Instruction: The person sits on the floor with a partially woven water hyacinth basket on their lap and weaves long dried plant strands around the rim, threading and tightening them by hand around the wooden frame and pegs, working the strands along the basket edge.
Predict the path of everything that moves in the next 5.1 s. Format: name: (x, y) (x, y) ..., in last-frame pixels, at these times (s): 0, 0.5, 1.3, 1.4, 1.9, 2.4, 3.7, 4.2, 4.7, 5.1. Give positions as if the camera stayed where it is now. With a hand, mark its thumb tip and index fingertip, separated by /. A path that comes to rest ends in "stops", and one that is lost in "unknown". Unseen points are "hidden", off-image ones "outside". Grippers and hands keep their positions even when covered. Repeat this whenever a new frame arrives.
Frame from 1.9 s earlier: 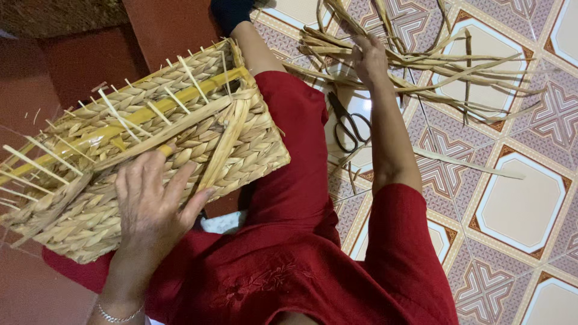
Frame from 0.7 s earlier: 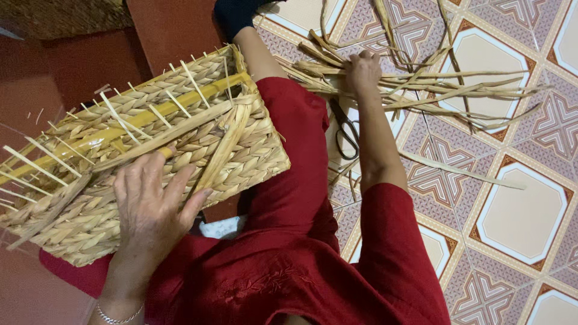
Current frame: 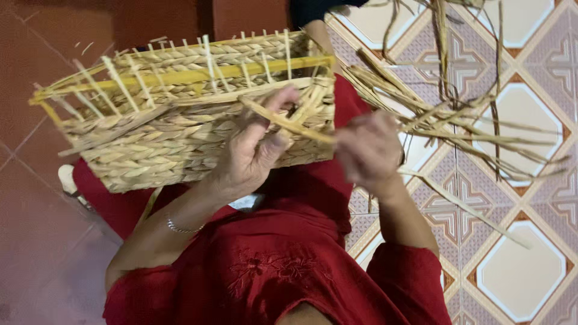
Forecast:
woven water hyacinth basket: (199, 113) (199, 113) (197, 116) (200, 113) (205, 107) (208, 108) (201, 111) (210, 106) (212, 100) (212, 101)
long dried water hyacinth strand: (303, 131) (118, 207) (180, 121) (183, 117) (194, 113) (204, 125) (187, 127) (223, 174) (221, 166) (227, 165)
left hand: (289, 136)/(290, 100) outside (305, 94)/(303, 86) (309, 93)/(305, 84) (310, 90)/(310, 85) (268, 123)/(268, 114) (300, 117)/(300, 115) (234, 102)/(225, 85) (222, 107)/(222, 113) (246, 110)/(245, 85)
right hand: (343, 135)/(334, 134) (329, 88)/(326, 69) (322, 101)/(327, 100) (323, 99)/(328, 97) (328, 71)/(332, 70) (329, 94)/(312, 75) (305, 79)/(316, 72) (301, 82)/(304, 80) (304, 61)/(312, 67) (301, 66)/(297, 58)

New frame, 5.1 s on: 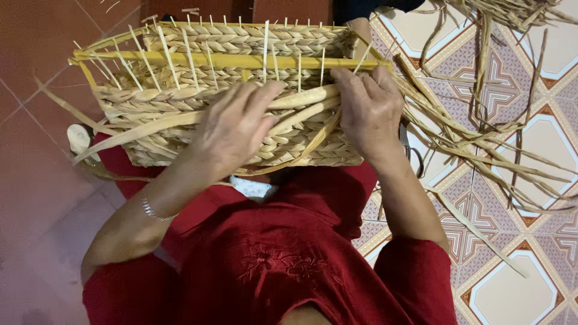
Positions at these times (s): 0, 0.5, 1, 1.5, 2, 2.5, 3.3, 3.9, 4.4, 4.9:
woven water hyacinth basket: (230, 95) (234, 96) (236, 93) (239, 90) (239, 86) (239, 84) (235, 86) (235, 90) (231, 93) (222, 93)
long dried water hyacinth strand: (239, 172) (242, 171) (248, 165) (247, 163) hidden hidden hidden hidden hidden hidden
left hand: (269, 114)/(274, 87) (279, 89)/(277, 83) (299, 90)/(294, 78) (310, 108)/(307, 98) (331, 116)/(335, 81) (329, 102)/(332, 82) (242, 90)/(228, 95) (265, 120)/(271, 117) (312, 135)/(321, 122) (312, 78)/(314, 76)
right hand: (340, 76)/(338, 67) (342, 92)/(342, 84) (337, 100)/(339, 81) (345, 90)/(343, 83) (348, 88)/(343, 82) (347, 92)/(344, 80) (349, 69)/(348, 66) (339, 83)/(333, 73) (335, 89)/(343, 81) (331, 84)/(339, 80)

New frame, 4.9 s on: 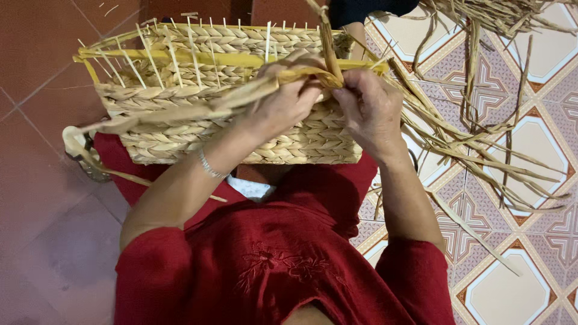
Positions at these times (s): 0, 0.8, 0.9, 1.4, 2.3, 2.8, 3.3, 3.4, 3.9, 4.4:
woven water hyacinth basket: (230, 95) (232, 93) (230, 93) (228, 86) (251, 91) (260, 90) (243, 92) (229, 91) (207, 88) (198, 88)
left hand: (317, 81)/(319, 79) (260, 115)/(259, 108) (260, 117)/(248, 115) (244, 54)/(238, 54) (272, 65)/(269, 65) (278, 64)/(276, 59) outside (165, 9)/outside (176, 49)/(174, 40) (173, 50)/(170, 48)
right hand: (336, 87)/(344, 82) (327, 76)/(333, 86) (324, 76)/(329, 83) (330, 65)/(333, 55) (373, 64)/(374, 62) (381, 67)/(380, 60) (354, 50)/(368, 52) (360, 52)/(370, 54) (312, 35)/(315, 23) (208, 48)/(211, 47)

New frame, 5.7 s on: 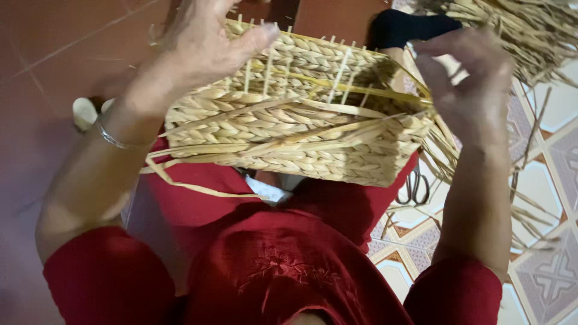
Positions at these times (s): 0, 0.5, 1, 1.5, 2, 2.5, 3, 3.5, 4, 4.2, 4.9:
woven water hyacinth basket: (294, 107) (305, 112) (305, 109) stops
left hand: (286, 50)/(283, 31) (338, 93)/(330, 100) (340, 95)/(338, 93) (342, 94)/(340, 90) (340, 93)/(345, 94) (342, 91)/(347, 86) (341, 91)/(330, 96) (345, 97)/(345, 92) (350, 88)/(346, 94) (352, 91)/(350, 93) (352, 90)/(353, 92)
right hand: (417, 60)/(411, 55) (395, 105)/(397, 99) (402, 103)/(404, 95) (397, 109)/(405, 99) (413, 92)/(417, 101) (416, 103)/(414, 92) (407, 104)/(415, 102) (391, 98)/(409, 101) (389, 96)/(394, 98) (395, 90)/(394, 95) (392, 96)/(395, 92)

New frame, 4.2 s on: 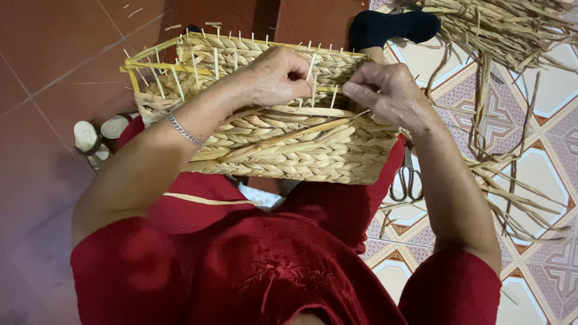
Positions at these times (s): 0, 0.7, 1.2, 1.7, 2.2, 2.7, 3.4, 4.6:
woven water hyacinth basket: (266, 110) (266, 110) (266, 108) (261, 106) (241, 109) (247, 115) (252, 123) (256, 130)
left hand: (308, 92)/(308, 93) (310, 90)/(311, 93) (318, 86)/(313, 85) (186, 5)/(178, 2) (170, 56)/(168, 55) (183, 70)/(182, 61) (266, 155)/(265, 121) (260, 160)/(263, 150)
right hand: (348, 87)/(349, 92) (346, 93)/(348, 88) (349, 90)/(354, 91) (347, 83)/(350, 83) (339, 80)/(345, 80) (337, 86)/(349, 86) (346, 135)/(352, 127) (342, 147)/(338, 133)

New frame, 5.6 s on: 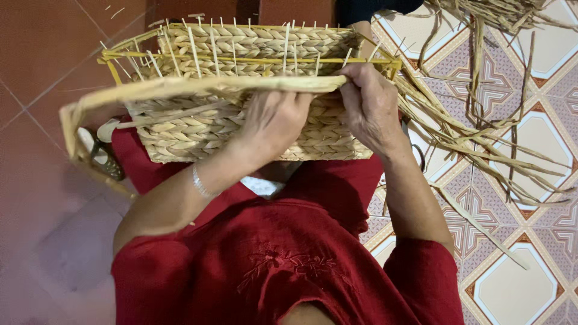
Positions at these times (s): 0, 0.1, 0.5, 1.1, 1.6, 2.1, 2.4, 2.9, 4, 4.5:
left hand: (295, 96)/(298, 90) (300, 81)/(298, 86) (316, 109)/(314, 109) (213, 105)/(231, 97) (155, 109)/(137, 84) (258, 101)/(256, 94) (266, 83)/(272, 74) (295, 65)/(293, 50) (242, 90)/(229, 88) (257, 157)/(247, 129)
right hand: (345, 80)/(344, 73) (343, 82)/(345, 74) (333, 73)/(333, 68) (324, 70)/(331, 76) (321, 61)/(332, 54) (316, 83)/(307, 68) (311, 83)/(311, 75) (319, 71)/(324, 65) (298, 63)/(305, 69) (295, 82)/(286, 71)

